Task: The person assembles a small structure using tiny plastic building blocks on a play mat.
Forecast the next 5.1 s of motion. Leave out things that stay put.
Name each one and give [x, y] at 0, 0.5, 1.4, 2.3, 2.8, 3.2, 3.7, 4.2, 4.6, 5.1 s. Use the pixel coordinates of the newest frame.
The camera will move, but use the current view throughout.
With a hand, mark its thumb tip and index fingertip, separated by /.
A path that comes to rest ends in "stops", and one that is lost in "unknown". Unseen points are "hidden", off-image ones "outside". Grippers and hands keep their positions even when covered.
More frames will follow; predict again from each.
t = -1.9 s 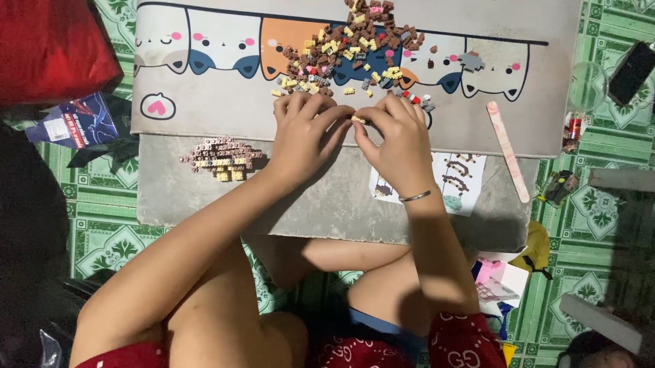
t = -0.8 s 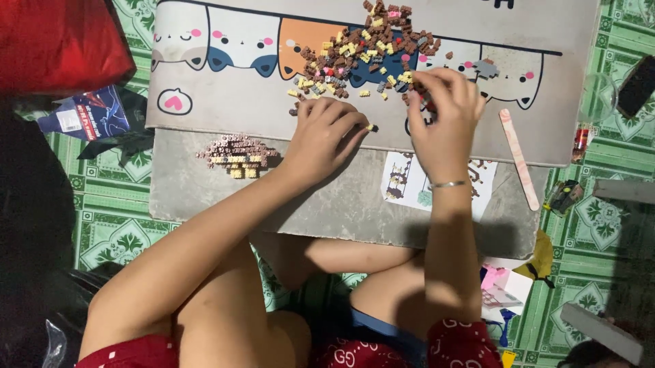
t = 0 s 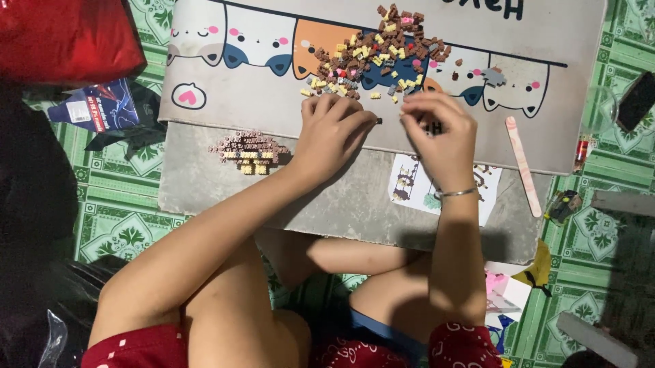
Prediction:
yellow and black block strip: [377, 121] [378, 122] [381, 123] [382, 123] [385, 123] [386, 132] [379, 121] stops
left hand: [372, 123]/[373, 120] [371, 125]/[373, 122] [371, 127]/[373, 124] [370, 129]/[373, 124] [367, 130]/[377, 116] [393, 140]/[382, 116] [366, 131]/[375, 116] stops
right hand: [404, 117]/[403, 110] [391, 127]/[391, 110] [391, 128]/[386, 125] [393, 132]/[386, 132] [428, 97]/[413, 79] [433, 90]/[431, 78] [398, 122]/[400, 116] [391, 127]/[387, 124] [393, 128]/[388, 126] [398, 130]/[389, 129]

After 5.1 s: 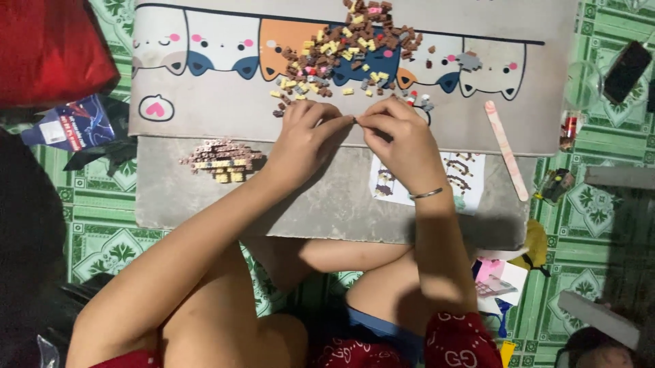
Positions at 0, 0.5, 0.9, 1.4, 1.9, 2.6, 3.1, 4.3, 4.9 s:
yellow and black block strip: [354, 120] [347, 126] [350, 145] [357, 148] [354, 139] [348, 127] [353, 135] stops
left hand: [343, 130]/[351, 119] [347, 146]/[353, 131] [347, 141]/[355, 132] [347, 151]/[354, 135] [348, 141]/[350, 130] [342, 131]/[343, 124] [348, 138]/[347, 132] stops
right hand: [369, 127]/[359, 127] [357, 121]/[348, 117] [406, 97]/[392, 85] [388, 101]/[393, 76] [393, 71]/[402, 53] [386, 115]/[386, 104] [386, 156]/[379, 143] [376, 143]/[378, 127] [311, 189]/[310, 173]

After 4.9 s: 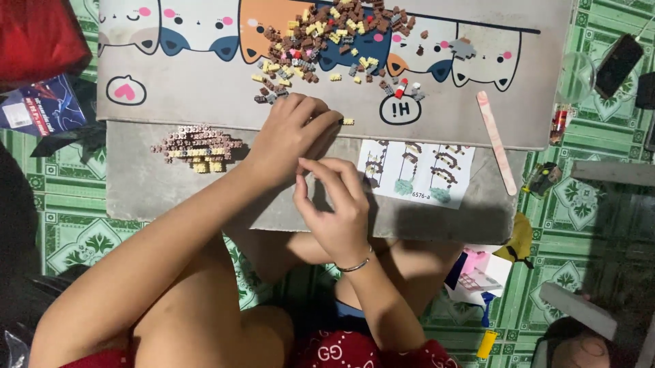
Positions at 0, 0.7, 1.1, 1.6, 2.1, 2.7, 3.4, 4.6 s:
brown and yellow block model: [199, 148] [199, 148] [199, 148] [199, 148] [222, 164] [284, 189] [297, 196] [296, 196]
tiny dark brown brick: [420, 50] [420, 50] [420, 50] [419, 47] [390, 120] [360, 196] [312, 168] hidden
left hand: [339, 124]/[339, 117] [338, 122]/[342, 113] [336, 122]/[341, 112] [256, 116]/[247, 55] [211, 183]/[215, 136] [273, 152]/[280, 139] [277, 170]/[295, 172] [278, 171]/[290, 178]
right hand: [302, 178]/[301, 161] [382, 136]/[388, 111] [448, 92]/[442, 61] [416, 55]/[416, 48] [348, 191]/[343, 177] [361, 205]/[360, 193] [310, 175]/[309, 170] [305, 174]/[302, 168]

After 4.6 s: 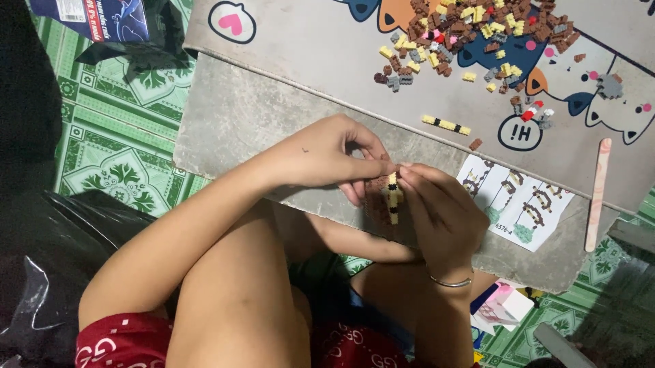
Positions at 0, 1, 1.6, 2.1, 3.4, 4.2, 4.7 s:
brown and yellow block model: [385, 199] [390, 204] [394, 199] [396, 202] [395, 190] [400, 174] [394, 172]
left hand: [382, 169]/[383, 177] [387, 181]/[389, 184] [396, 175]/[395, 181] [395, 174]/[395, 179] [392, 160]/[388, 156] [381, 163]/[396, 148] [364, 198]/[364, 154]
right hand: [400, 176]/[401, 169] [414, 185]/[410, 175] [409, 177]/[407, 172] [409, 176]/[407, 171] [501, 148]/[494, 147] [419, 94]/[413, 74] [393, 82]/[392, 71]

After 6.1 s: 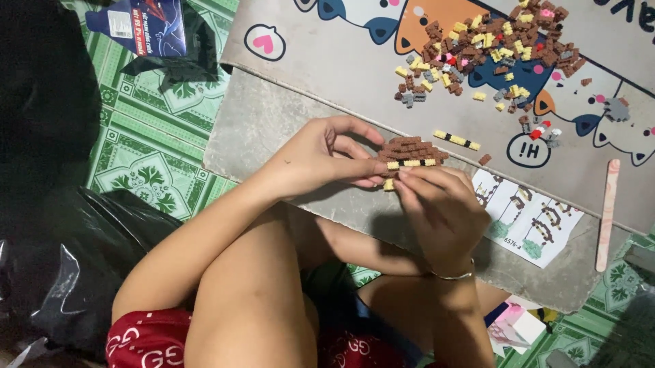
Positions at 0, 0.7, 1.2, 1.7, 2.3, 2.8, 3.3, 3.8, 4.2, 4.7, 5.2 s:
brown and yellow block model: [409, 160] [410, 165] [408, 158] [409, 153] [408, 152] [408, 151] [408, 151] [407, 150] stops
left hand: [382, 171]/[382, 145] [378, 174]/[382, 144] [377, 172]/[382, 150] [376, 165]/[380, 150] [377, 164]/[380, 149] [376, 163]/[379, 149] [377, 163]/[380, 149] [376, 161]/[377, 148] stops
right hand: [398, 180]/[399, 175] [410, 192]/[415, 182] [391, 179]/[390, 172] [391, 173]/[393, 165] [390, 173]/[393, 166] [390, 171]/[393, 165] [389, 172]/[392, 166] [386, 172]/[388, 167] [387, 169]/[381, 162] stops

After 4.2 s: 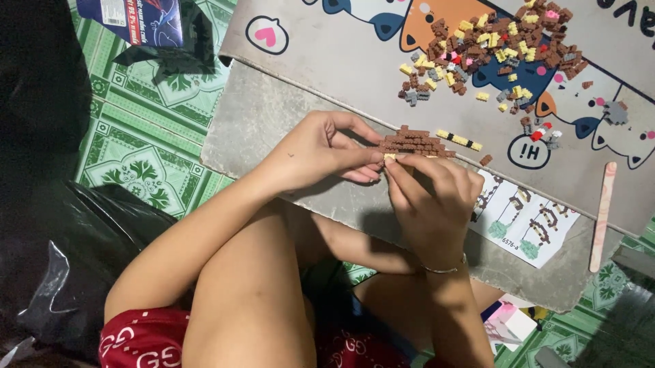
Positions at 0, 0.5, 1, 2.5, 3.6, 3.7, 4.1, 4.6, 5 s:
brown and yellow block model: [412, 147] [413, 146] [412, 146] [391, 146] [389, 146] [389, 146] [398, 159] [413, 160] [363, 127]
left hand: [378, 156]/[378, 144] [379, 158]/[378, 144] [379, 159]/[379, 145] [384, 167]/[393, 117] [390, 187]/[396, 114] [389, 187]/[396, 114] [377, 189]/[395, 126] [387, 180]/[411, 126] [338, 153]/[364, 92]
right hand: [391, 169]/[386, 162] [388, 167]/[387, 160] [391, 168]/[388, 162] [404, 152]/[410, 146] [396, 143]/[403, 137] [396, 142]/[402, 137] [474, 162]/[498, 141] [488, 163]/[496, 151] [483, 154]/[494, 141]

